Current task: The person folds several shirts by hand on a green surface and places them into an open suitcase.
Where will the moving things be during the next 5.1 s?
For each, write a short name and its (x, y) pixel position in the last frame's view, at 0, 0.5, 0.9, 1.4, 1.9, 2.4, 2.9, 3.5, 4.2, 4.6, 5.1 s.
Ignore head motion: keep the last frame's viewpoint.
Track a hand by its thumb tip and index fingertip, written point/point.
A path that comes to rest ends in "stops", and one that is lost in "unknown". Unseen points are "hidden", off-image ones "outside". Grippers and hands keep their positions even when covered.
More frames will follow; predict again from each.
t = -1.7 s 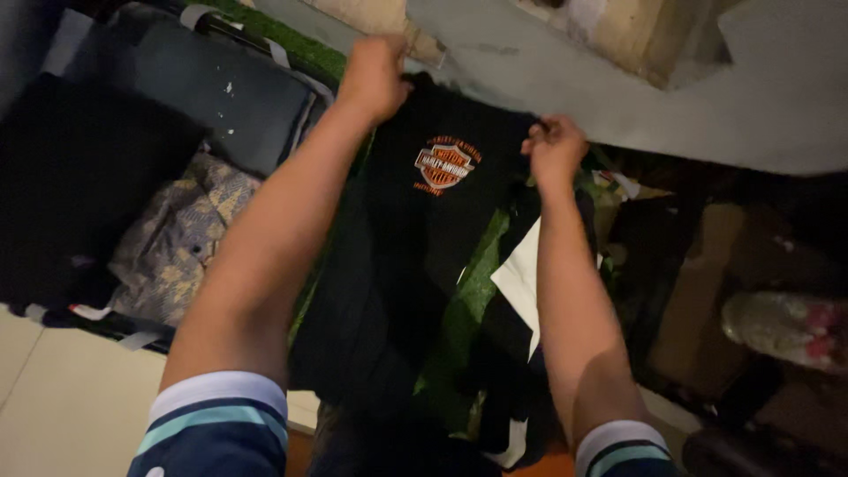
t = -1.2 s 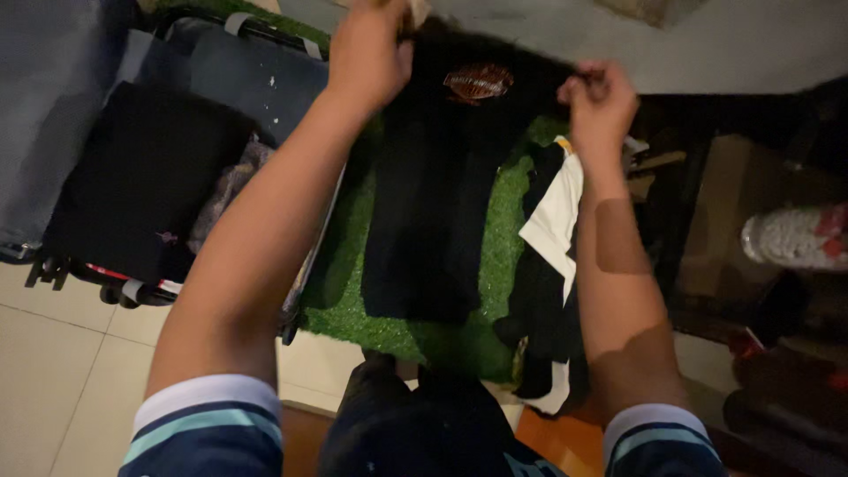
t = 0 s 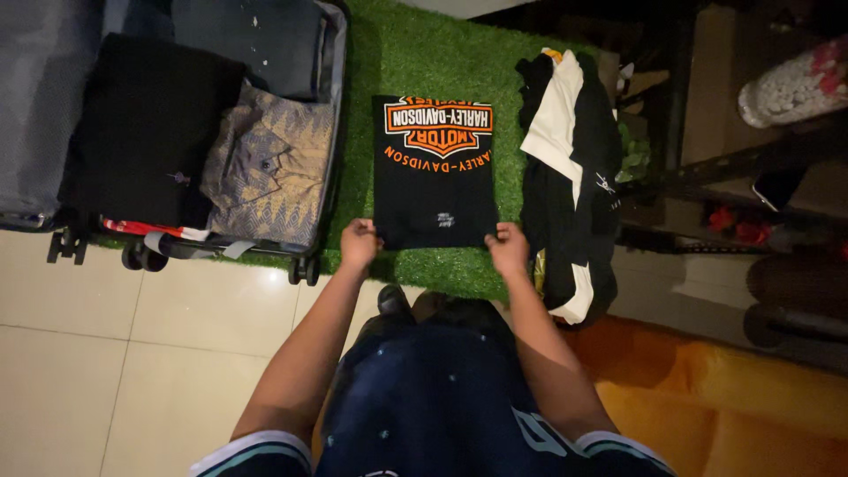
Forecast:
black Harley-Davidson T-shirt: (433, 172) (439, 173) (438, 176) (441, 179) (440, 177) (439, 177) (438, 178) (437, 184) (437, 188) (439, 184) (449, 223)
left hand: (375, 222)/(377, 219) (384, 237)/(372, 220) (410, 188)/(407, 166) (452, 147)/(449, 122) (396, 150)/(378, 129) (416, 203)/(379, 188) (391, 229)/(384, 227) (394, 212)/(374, 200) (390, 173)/(377, 163) (402, 179)/(399, 165) (389, 225)/(389, 197)
right hand: (488, 236)/(498, 228) (491, 228)/(500, 217) (484, 203)/(493, 176) (459, 153)/(463, 127) (479, 162)/(499, 141) (468, 219)/(492, 195) (491, 239)/(498, 236) (496, 225)/(501, 221) (483, 191)/(491, 176) (482, 193)/(482, 166) (511, 219)/(513, 201)

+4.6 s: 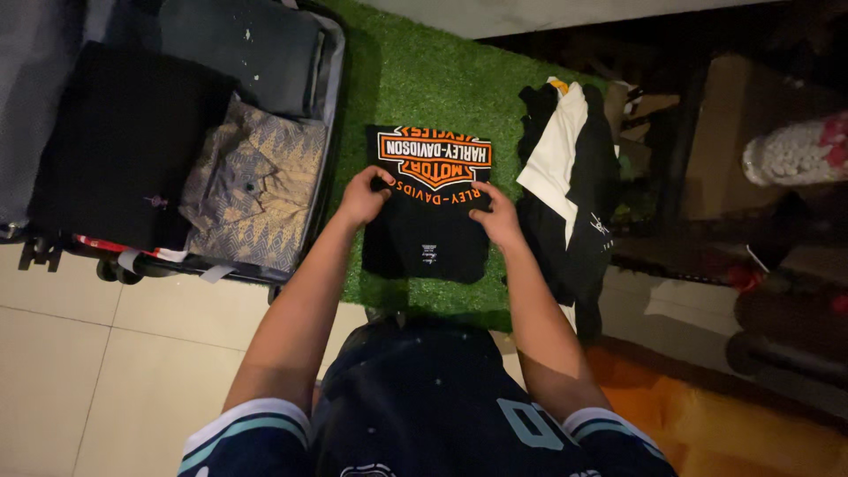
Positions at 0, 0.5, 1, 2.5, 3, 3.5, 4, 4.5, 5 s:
black Harley-Davidson T-shirt: (428, 203) (432, 252) (428, 263) (240, 185) (218, 177) (224, 178) (230, 179) (223, 171) (227, 168)
black T-shirt with white slogan: (590, 219) (590, 219) (590, 219) (590, 219) (590, 219) (590, 219) (590, 219) (590, 219) (565, 201)
white T-shirt with colorful logo: (553, 159) (553, 159) (553, 159) (553, 159) (553, 159) (553, 159) (553, 159) (553, 159) (540, 140)
left hand: (389, 195)/(387, 181) (370, 252)/(371, 225) (371, 230)/(366, 229) (221, 109)/(220, 81) (212, 102)/(217, 91) (265, 162)/(269, 122) (275, 159)/(285, 124) (291, 158)/(281, 130) (443, 249)/(442, 245)
right hand: (471, 215)/(472, 186) (497, 253)/(499, 236) (484, 251)/(500, 229) (263, 264)/(264, 230) (228, 259)/(229, 237) (188, 243)/(219, 198) (218, 247)/(222, 196) (511, 192)/(532, 178) (550, 185)/(561, 185)

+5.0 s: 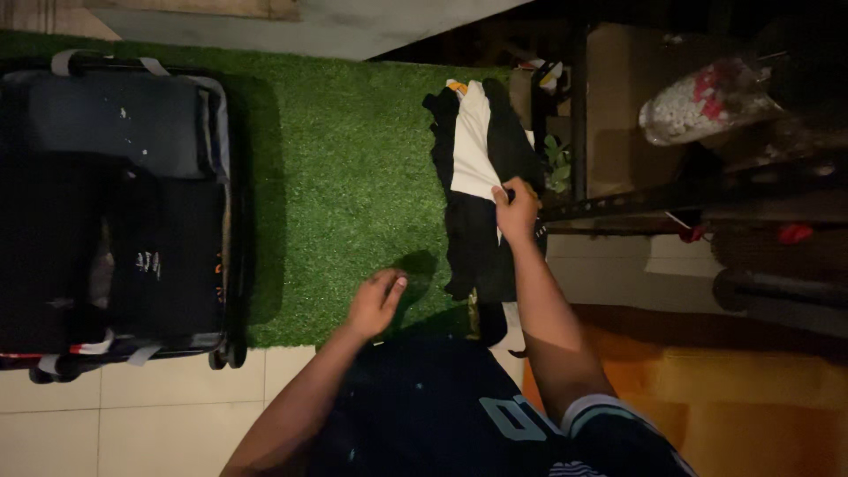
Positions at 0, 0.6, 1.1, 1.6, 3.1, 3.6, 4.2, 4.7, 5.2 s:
black T-shirt with white slogan: (514, 199) (481, 232) (456, 235) (561, 248) (445, 288) (252, 438) (295, 464) (317, 427) (448, 399)
white T-shirt with colorful logo: (474, 148) (493, 199) (490, 208) (436, 243) (499, 293) stops
left hand: (403, 279)/(403, 275) (433, 210)/(440, 207) (397, 239)/(419, 236) (368, 258)/(386, 254) (306, 326)/(315, 309) outside outside outside outside/(251, 475)
right hand: (495, 188)/(505, 186) (426, 283)/(431, 270) (475, 247)/(478, 238) (653, 207)/(660, 198) (594, 265)/(610, 238) (377, 390)/(376, 366) (406, 405)/(413, 397) (439, 417)/(450, 406) (646, 426)/(634, 416)

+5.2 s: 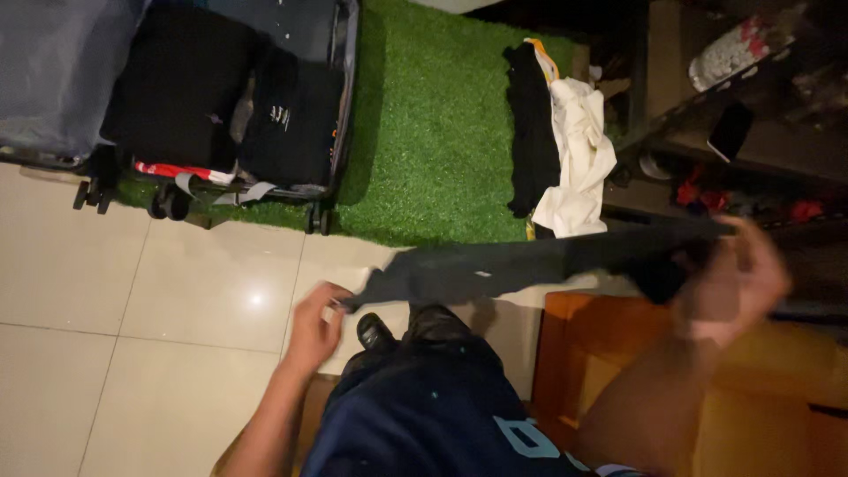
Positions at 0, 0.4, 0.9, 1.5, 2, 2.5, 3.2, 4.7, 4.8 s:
black T-shirt with white slogan: (523, 265) (616, 201) (482, 122) (461, 137) (464, 133) (493, 136) (500, 146) stops
left hand: (343, 308)/(348, 296) (453, 268)/(458, 273) (402, 195)/(404, 203) (377, 205)/(374, 212) (388, 226)/(381, 240) (506, 218)/(500, 204) (572, 209)/(577, 201) (380, 237)/(384, 234) (377, 236)/(382, 234)
right hand: (717, 229)/(709, 219) outside outside (423, 45)/(419, 11) (552, 119)/(560, 104) (604, 85)/(607, 79) (627, 105)/(625, 96) (616, 230)/(622, 229) (616, 234)/(623, 232)

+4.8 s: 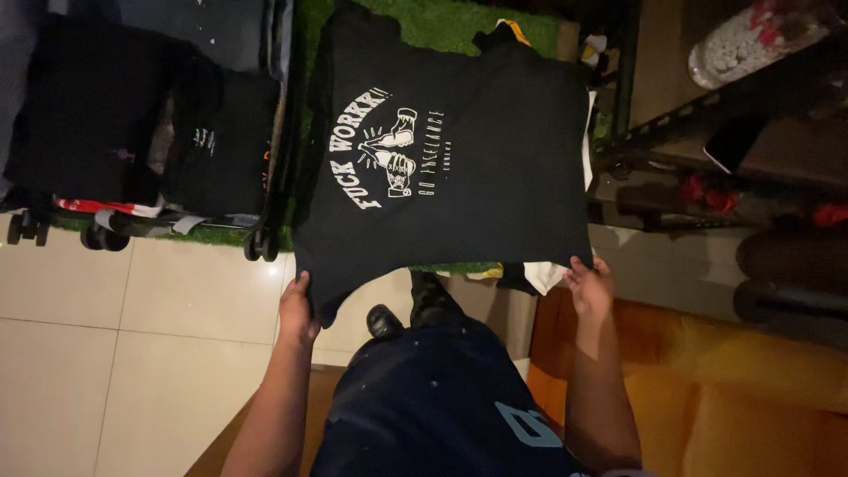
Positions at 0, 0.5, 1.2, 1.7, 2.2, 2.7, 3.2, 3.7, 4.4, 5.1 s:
black T-shirt with white slogan: (444, 159) (443, 151) (435, 142) (433, 133) (430, 124) (430, 125) (435, 117) (454, 154) (456, 148) (445, 163)
left hand: (306, 272)/(315, 266) (294, 197)/(306, 189) (323, 205)/(299, 189) (312, 205)/(293, 207) (349, 204)/(342, 186) (355, 201)/(350, 184) (361, 145)/(345, 119) (385, 124)/(389, 107) (374, 74)/(372, 58) (348, 171)/(360, 154)
right hand: (574, 256)/(582, 253) (594, 223)/(608, 214) (504, 181)/(506, 170) (329, 147)/(323, 135) (323, 153)/(320, 140) (373, 41)/(376, 25) (365, 86)/(367, 82) (543, 102)/(550, 88) (558, 98)/(561, 92) (554, 179)/(554, 164)

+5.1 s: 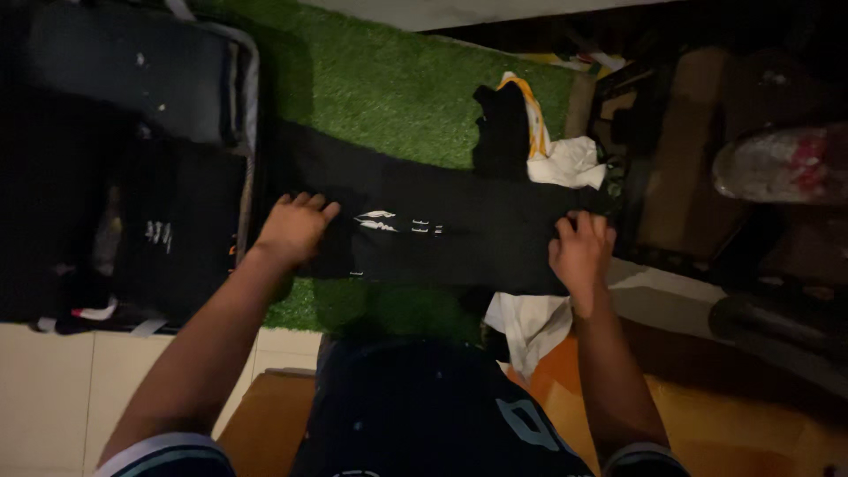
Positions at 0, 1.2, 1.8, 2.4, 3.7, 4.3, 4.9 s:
black T-shirt with white slogan: (435, 223) (407, 222) (293, 252) (381, 254) (398, 183) (384, 233) (404, 217)
left hand: (320, 234)/(333, 211) (309, 287)/(301, 290) (153, 354)/(147, 357) (412, 336)/(407, 318) (320, 157)/(330, 148) (322, 249)/(306, 245) (359, 226)/(337, 229)
right hand: (558, 242)/(560, 225) (316, 164)/(304, 145) (193, 152)/(183, 135) (452, 197)/(444, 180) (475, 186)/(476, 169) (435, 246)/(436, 235) (447, 224)/(462, 215)

